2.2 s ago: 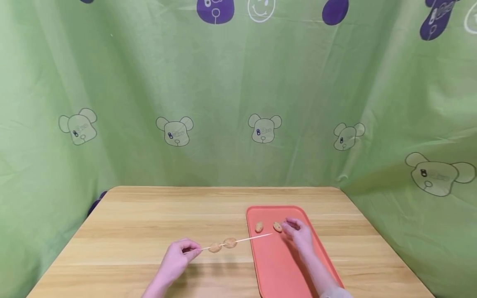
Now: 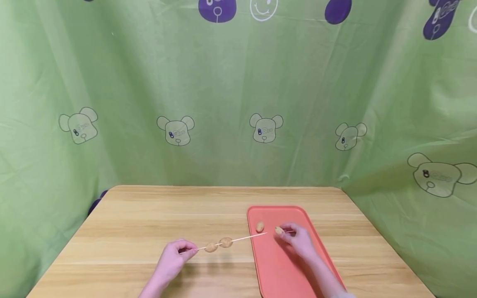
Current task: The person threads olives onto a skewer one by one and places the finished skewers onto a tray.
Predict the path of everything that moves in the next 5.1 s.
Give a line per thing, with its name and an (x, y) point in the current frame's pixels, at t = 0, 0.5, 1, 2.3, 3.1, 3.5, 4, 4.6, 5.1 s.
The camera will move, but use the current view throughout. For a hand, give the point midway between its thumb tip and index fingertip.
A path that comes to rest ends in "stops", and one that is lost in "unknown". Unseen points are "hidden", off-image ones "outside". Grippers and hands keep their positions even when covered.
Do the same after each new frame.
wooden skewer: (230, 241) (230, 242) (229, 244) (230, 250) (233, 251) stops
tan olive: (226, 242) (225, 243) (224, 244) (226, 250) (228, 251) stops
tan olive: (279, 231) (277, 236) (271, 240) (272, 245) (266, 247) (264, 247) (261, 247) (256, 250) (254, 250)
right hand: (291, 229) (287, 233) (284, 239) (284, 242) (278, 244) (276, 245) (272, 246) (268, 247) (266, 248)

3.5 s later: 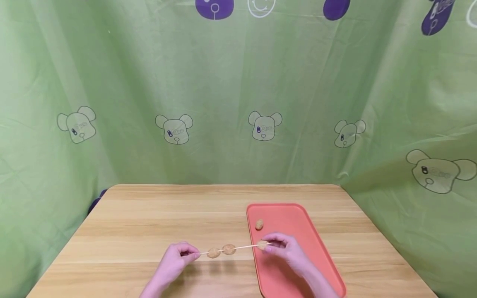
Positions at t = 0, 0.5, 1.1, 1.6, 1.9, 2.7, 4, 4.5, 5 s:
wooden skewer: (233, 248) (233, 248) (234, 249) (235, 249) (235, 250) (236, 252) (230, 244) (223, 242) (218, 242)
tan olive: (214, 252) (213, 253) (214, 253) (214, 253) (214, 254) (215, 256) (209, 250) (203, 249) (198, 249)
tan olive: (229, 249) (228, 249) (230, 250) (230, 250) (230, 250) (231, 252) (224, 245) (218, 244) (214, 244)
tan olive: (263, 245) (260, 245) (255, 247) (253, 248) (252, 248) (248, 251) (240, 243) (234, 241) (230, 240)
left hand: (212, 252) (211, 253) (212, 253) (213, 253) (213, 253) (215, 256) (209, 250) (203, 250) (198, 250)
right hand: (275, 243) (271, 243) (267, 245) (265, 246) (263, 246) (260, 249) (283, 224) (279, 219) (270, 219)

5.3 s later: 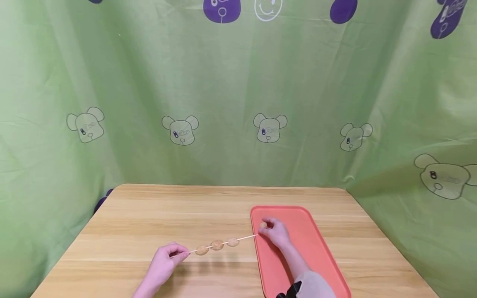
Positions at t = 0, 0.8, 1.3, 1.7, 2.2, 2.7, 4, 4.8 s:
wooden skewer: (222, 244) (223, 244) (224, 244) (223, 244) (223, 243) (224, 245) (230, 246) (234, 246)
tan olive: (203, 250) (204, 250) (204, 250) (204, 251) (204, 250) (204, 251) (209, 253) (212, 253)
tan olive: (218, 245) (220, 245) (219, 245) (220, 245) (218, 245) (219, 247) (224, 248) (228, 247)
tan olive: (234, 242) (235, 243) (235, 242) (235, 243) (234, 242) (235, 243) (240, 246) (243, 245)
tan olive: (263, 226) (267, 226) (268, 229) (271, 233) (271, 236) (269, 237) (264, 241) (261, 239)
right hand: (272, 223) (277, 224) (280, 227) (283, 230) (283, 234) (280, 236) (275, 238) (272, 237)

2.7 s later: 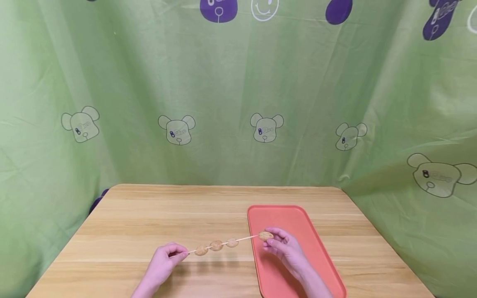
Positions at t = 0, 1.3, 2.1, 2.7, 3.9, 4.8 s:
wooden skewer: (221, 244) (227, 246) (231, 245) (235, 245) (240, 252) (242, 262)
tan olive: (200, 251) (206, 252) (209, 252) (215, 252) (227, 264) (237, 270)
tan olive: (216, 246) (221, 247) (225, 247) (230, 247) (238, 254) (246, 255)
tan olive: (232, 243) (237, 245) (240, 244) (245, 243) (251, 246) (257, 243)
left hand: (201, 251) (206, 253) (209, 253) (214, 254) (225, 273) (238, 284)

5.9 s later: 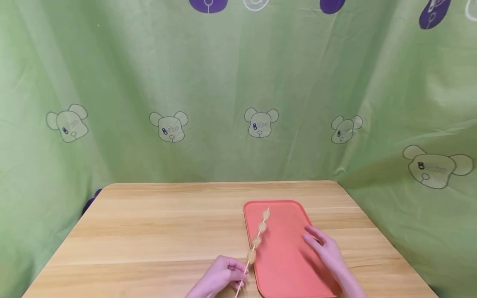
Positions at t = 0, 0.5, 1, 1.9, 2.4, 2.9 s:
wooden skewer: (253, 248) (263, 240) (271, 234) (278, 243) (279, 244) (282, 247)
tan olive: (252, 257) (263, 244) (271, 237) (279, 246) stops
tan olive: (256, 242) (265, 231) (271, 225) (276, 234) stops
tan olive: (262, 227) (268, 216) (271, 212) (275, 223) stops
tan olive: (266, 214) (270, 206) (272, 201) (272, 213) stops
left hand: (259, 273) (272, 260) (283, 253) (296, 259) (297, 258) (292, 251)
right hand: (316, 229) (341, 258) (343, 266) stops

